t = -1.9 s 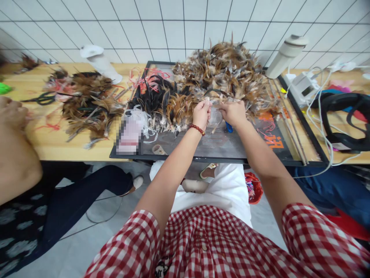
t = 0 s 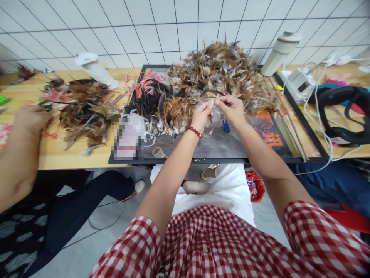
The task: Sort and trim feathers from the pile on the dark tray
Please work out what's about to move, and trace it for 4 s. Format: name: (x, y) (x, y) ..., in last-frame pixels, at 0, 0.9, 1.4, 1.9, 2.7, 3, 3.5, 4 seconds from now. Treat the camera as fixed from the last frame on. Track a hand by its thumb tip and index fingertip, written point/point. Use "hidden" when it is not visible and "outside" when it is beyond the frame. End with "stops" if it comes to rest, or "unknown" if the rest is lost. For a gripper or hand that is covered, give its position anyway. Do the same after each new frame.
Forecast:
small bunch of feathers: (212, 107) (204, 107) (210, 107) (206, 106) (215, 114) (209, 110) stops
left hand: (215, 100)/(214, 108) (208, 96)/(208, 103) (212, 102)/(212, 107) (209, 101)/(210, 104) (222, 104)/(219, 111) (212, 100)/(212, 107) (208, 104)/(210, 107) (207, 98)/(210, 102)
right hand: (214, 101)/(213, 102) (207, 122)/(210, 122) (209, 100)/(213, 106) (205, 110)/(203, 103) (215, 103)/(216, 107) (219, 107)/(223, 103) (216, 104)/(213, 106) (217, 100)/(214, 97)

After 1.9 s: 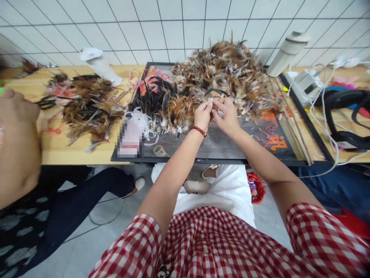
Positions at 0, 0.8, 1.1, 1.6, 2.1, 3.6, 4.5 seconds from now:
small bunch of feathers: (210, 106) (219, 114) (213, 110) (212, 109) (212, 107) (221, 112) (210, 106)
blue thread snips: (231, 126) (231, 126) (231, 126) (231, 126) (231, 126) (231, 126) (223, 98)
left hand: (214, 100)/(214, 104) (227, 104)/(224, 111) (217, 100)/(216, 107) (212, 103)/(214, 106) (212, 97)/(215, 101) (227, 103)/(223, 110) (210, 101)/(213, 104)
right hand: (209, 109)/(207, 102) (221, 103)/(220, 107) (223, 106)/(227, 103) (221, 103)/(217, 105) (222, 99)/(219, 97) (219, 98)/(220, 106) (222, 103)/(225, 103)

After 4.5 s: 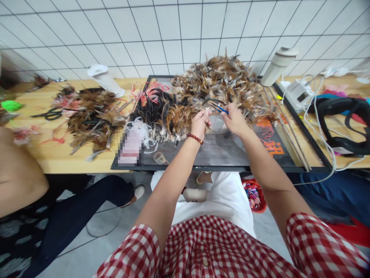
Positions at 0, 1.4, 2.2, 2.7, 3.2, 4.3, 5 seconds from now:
small bunch of feathers: (208, 116) (213, 120) (216, 120) (216, 121) (217, 118) (215, 119) (208, 119)
blue thread snips: (220, 109) hidden (226, 135) stops
left hand: (208, 111)/(211, 114) (215, 115)/(217, 117) (218, 116)/(219, 119) (216, 117)/(218, 119) (221, 116)/(220, 120) (222, 113)/(217, 121) (207, 110)/(211, 115)
right hand: (219, 113)/(222, 112) (222, 117)/(227, 126) (217, 116)/(215, 115) (246, 93)/(239, 102) (216, 111)/(216, 117) (216, 115)/(213, 116) (243, 116)/(242, 116)

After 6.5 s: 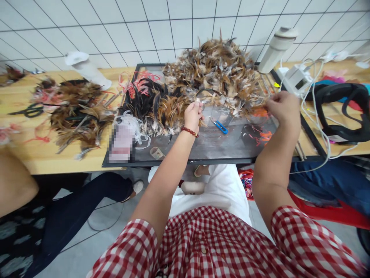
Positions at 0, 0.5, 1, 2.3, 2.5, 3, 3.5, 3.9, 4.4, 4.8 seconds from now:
small bunch of feathers: (200, 107) (207, 107) (205, 106) (207, 105) (215, 106) (208, 106) (213, 109) (212, 109) (209, 109) (211, 112)
left hand: (200, 96)/(202, 103) (207, 99)/(211, 104) (206, 98)/(208, 103) (208, 97)/(211, 104) (219, 101)/(216, 110) (211, 99)/(210, 106) (216, 102)/(214, 110) (215, 103)/(214, 111) (214, 102)/(211, 109) (213, 109)/(213, 116)

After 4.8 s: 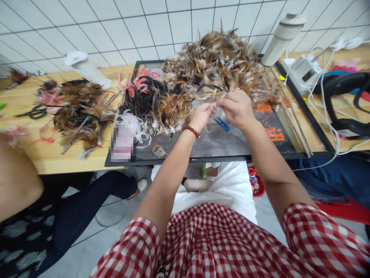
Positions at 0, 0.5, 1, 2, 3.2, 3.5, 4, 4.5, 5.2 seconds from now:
small bunch of feathers: (213, 109) (219, 113) (213, 107) (197, 104) (195, 100) (204, 99) (210, 102) (205, 102) (204, 100)
left hand: (214, 106)/(214, 113) (228, 107)/(222, 116) (216, 99)/(215, 108) (195, 99)/(198, 103) (195, 91)/(198, 100) (206, 91)/(205, 100) (213, 93)/(211, 103) (207, 91)/(207, 101) (206, 93)/(206, 101)
right hand: (217, 104)/(215, 105) (217, 105)/(217, 111) (218, 105)/(214, 106) (216, 111)/(215, 110) (217, 99)/(220, 96) (208, 99)/(209, 94) (209, 95)/(211, 97) (222, 138)/(218, 137) (200, 99)/(208, 102)

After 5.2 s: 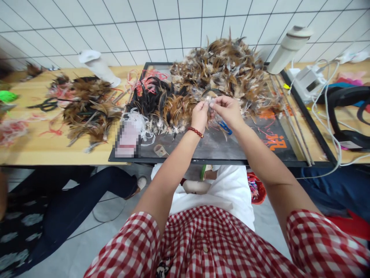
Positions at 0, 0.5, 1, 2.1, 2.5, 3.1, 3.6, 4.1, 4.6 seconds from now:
small bunch of feathers: (209, 103) (215, 107) hidden (203, 100) (211, 106) (214, 104) stops
right hand: (205, 102)/(212, 105) (213, 106)/(215, 101) (219, 107)/(218, 106) (230, 92)/(230, 96) (217, 103)/(218, 104) (218, 97)/(216, 97) (215, 103)/(210, 94) (212, 102)/(214, 104) (219, 100)/(216, 97)

